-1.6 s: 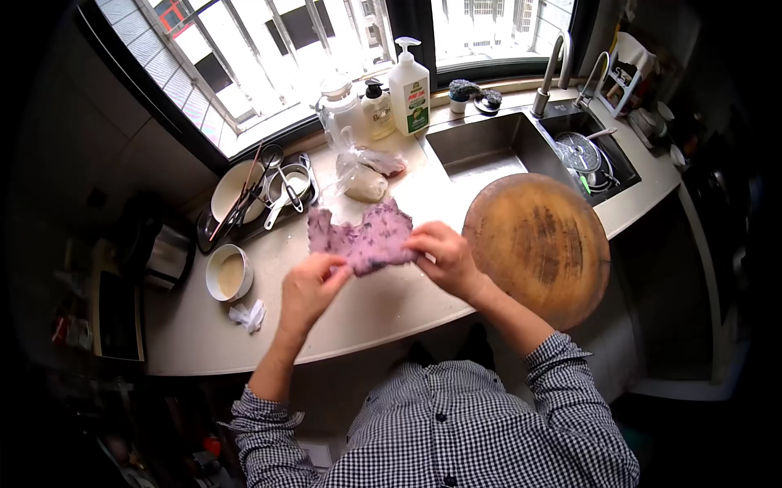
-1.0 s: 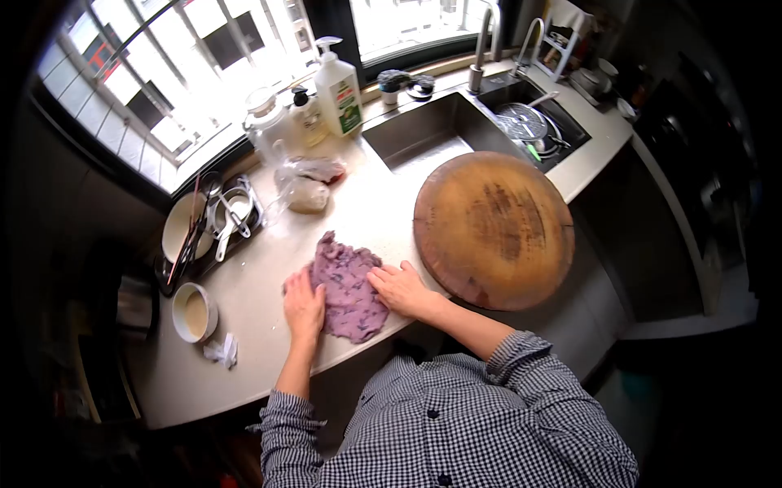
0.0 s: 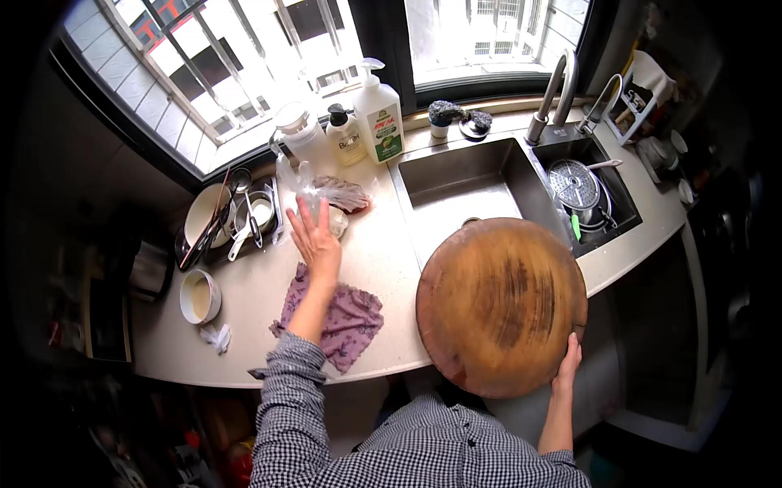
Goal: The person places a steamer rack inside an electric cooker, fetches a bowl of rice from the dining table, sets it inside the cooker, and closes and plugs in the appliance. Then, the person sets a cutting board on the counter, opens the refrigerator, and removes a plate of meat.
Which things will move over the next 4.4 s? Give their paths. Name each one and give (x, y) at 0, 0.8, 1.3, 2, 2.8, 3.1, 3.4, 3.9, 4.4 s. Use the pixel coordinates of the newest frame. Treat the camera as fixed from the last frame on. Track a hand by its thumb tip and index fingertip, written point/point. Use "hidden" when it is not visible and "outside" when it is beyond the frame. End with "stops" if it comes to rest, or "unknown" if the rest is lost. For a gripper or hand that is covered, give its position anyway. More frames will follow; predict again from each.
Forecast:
round wooden cutting board: (501, 307) (501, 308) (500, 307) (447, 317) (349, 318) (350, 315) (357, 316) stops
clear plastic bags of food: (335, 204) (298, 199) (300, 202) (300, 202) (300, 202) (300, 202) (300, 202) (306, 200) (303, 194)
left hand: (320, 230)/(320, 203) (269, 187)/(275, 176) (299, 218)/(287, 193) (371, 311)/(369, 302) (281, 289)/(275, 288) (280, 283)/(273, 282) (283, 285)/(274, 285) (299, 195)/(253, 183) (282, 177)/(281, 178)
right hand: (575, 334)/(570, 330) (575, 335)/(571, 332) (574, 335)/(571, 332) (509, 373)/(508, 358) (367, 395)/(367, 397) (358, 392)/(356, 399) (366, 397)/(362, 404) (369, 396)/(363, 402) (372, 387)/(365, 394)

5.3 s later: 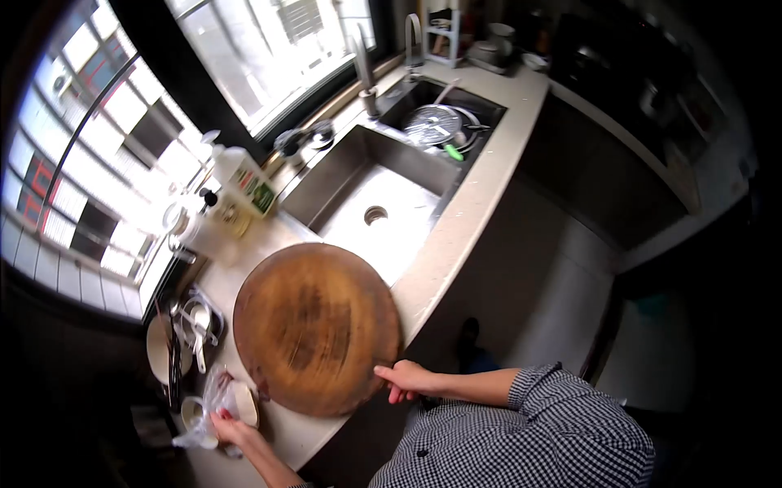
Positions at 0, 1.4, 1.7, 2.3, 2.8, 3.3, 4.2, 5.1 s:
left hand: (208, 410)/(209, 413) (685, 276)/(689, 270) (698, 333)/(701, 335) (657, 281)/(654, 277) (707, 311)/(705, 310) (708, 315)/(706, 314) (728, 339)/(727, 339) unknown
right hand: (376, 369)/(391, 389) (662, 288)/(660, 292) (679, 298)/(676, 300) (700, 343)/(694, 345) (671, 397)/(667, 401) (701, 394)/(698, 395) (712, 398)/(709, 400) unknown

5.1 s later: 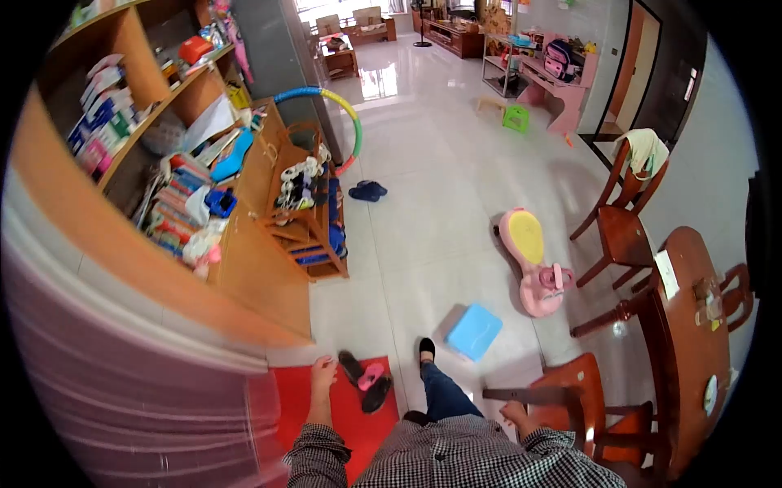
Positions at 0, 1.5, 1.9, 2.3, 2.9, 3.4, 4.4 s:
refrigerator door with shelves: hidden (309, 60) (309, 60) (309, 60) (302, 52) (307, 53) (330, 41)
left hand: (334, 365)/(330, 359) (352, 155)/(350, 159) (356, 142)/(357, 145) (351, 120)/(349, 126) (391, 94)/(392, 99) (420, 89)/(422, 92) (428, 89)/(429, 93)
right hand: (499, 410)/(501, 415) (456, 129)/(457, 132) (385, 86)/(386, 88) (325, 56)/(323, 56) (322, 60)/(320, 61) (344, 53)/(342, 53) (362, 26)/(360, 27)

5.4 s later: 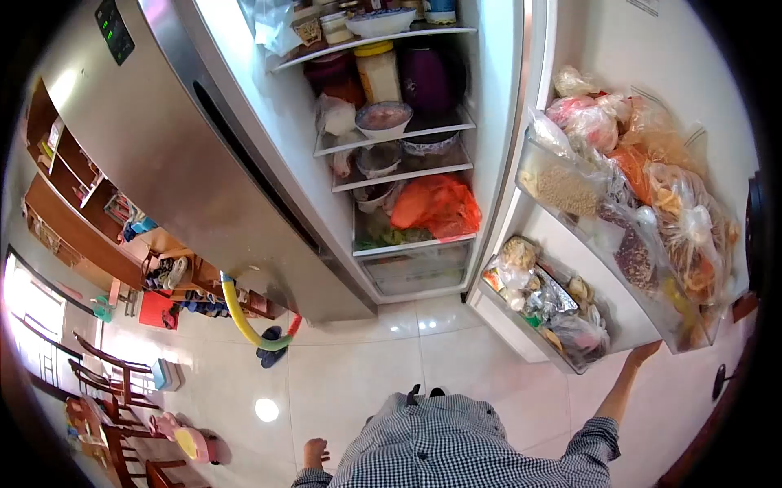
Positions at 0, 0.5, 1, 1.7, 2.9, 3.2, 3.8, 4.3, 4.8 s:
refrigerator door with shelves: (599, 238) (598, 239) (583, 243) stops
blue and white patterned plate: hidden hidden hidden hidden hidden (380, 212) (430, 302) (507, 400) (575, 433)
dark red piece of liver: hidden hidden hidden hidden hidden (390, 211) (443, 305) (518, 404) (572, 443)
small pinkish piece of meat: hidden hidden hidden hidden hidden (367, 203) (412, 295) (492, 391) (581, 419)
left hand: (328, 443)/(326, 444) (328, 424)/(324, 421) (337, 434)/(333, 432) (324, 410)/(322, 408) (343, 439)/(341, 439) (341, 431)/(340, 431) (320, 406)/(317, 403) (353, 456)/(348, 452) (362, 442)/(360, 441)
right hand: (657, 332)/(661, 325) (655, 332)/(658, 325) (569, 383)/(566, 386) (474, 355)/(478, 354) (380, 190)/(383, 193) (394, 220)/(392, 223) (449, 323)/(445, 325) (520, 421)/(518, 420) (562, 447)/(560, 445)

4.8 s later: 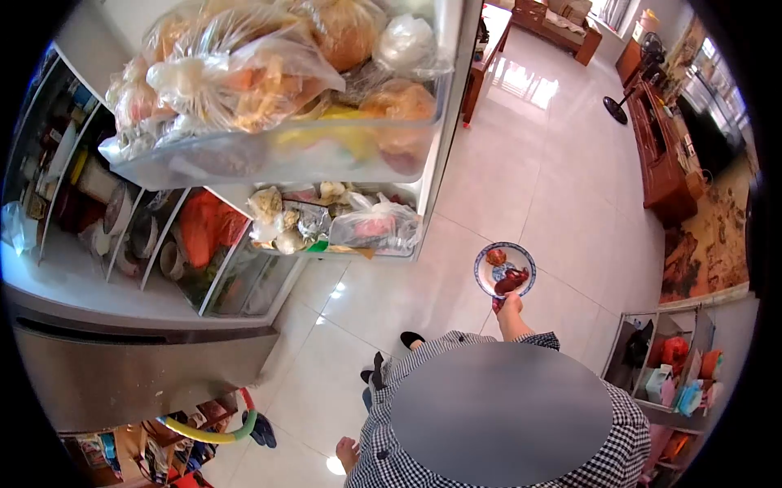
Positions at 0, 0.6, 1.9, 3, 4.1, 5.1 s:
blue and white patterned plate: (505, 271) (506, 266) (479, 283) (408, 316) (342, 361) (336, 359)
dark red piece of liver: (512, 281) (512, 277) (490, 288) (419, 307) (353, 349) (347, 347)
small pinkish piece of meat: (496, 256) (497, 253) (463, 277) (390, 325) (331, 387) (335, 379)
left hand: (351, 441)/(349, 441) (357, 437)/(357, 440) (366, 430)/(363, 427) (358, 413)/(352, 408) (335, 387)/(325, 391) (331, 403)/(308, 401)
right hand: (506, 292)/(503, 292) (511, 285)/(506, 286) (495, 291)/(490, 291) (435, 315)/(437, 316) (381, 353)/(382, 355) (372, 352)/(373, 354)

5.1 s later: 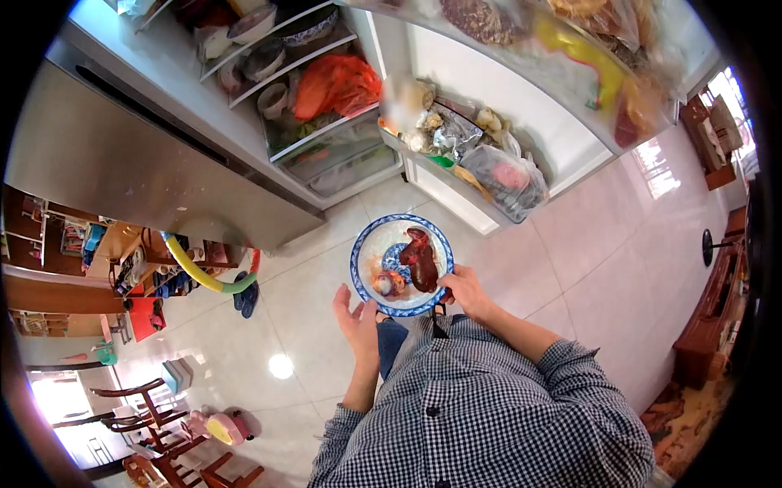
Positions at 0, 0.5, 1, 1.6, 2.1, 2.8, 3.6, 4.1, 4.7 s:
dark red piece of liver: (420, 260) (420, 257) (416, 255) (415, 265) (413, 268) (413, 274) (405, 271) (408, 267) (407, 279)
small pinkish piece of meat: (389, 283) (388, 280) (384, 279) (380, 284) (374, 285) (389, 289) (386, 291) (387, 284) (400, 251)
left hand: (371, 302)/(349, 288) (382, 304)/(375, 286) (379, 304)/(372, 285) (373, 306)/(366, 285) (382, 280)/(368, 265) (396, 255)/(386, 248) (367, 270)/(359, 253) (387, 296)/(376, 280) (378, 268)/(365, 252)
right hand: (441, 279)/(437, 281) (440, 278)/(436, 278) (435, 276)/(433, 273) (436, 271)/(432, 265) (434, 277)/(430, 269) (437, 279)/(432, 270) stops

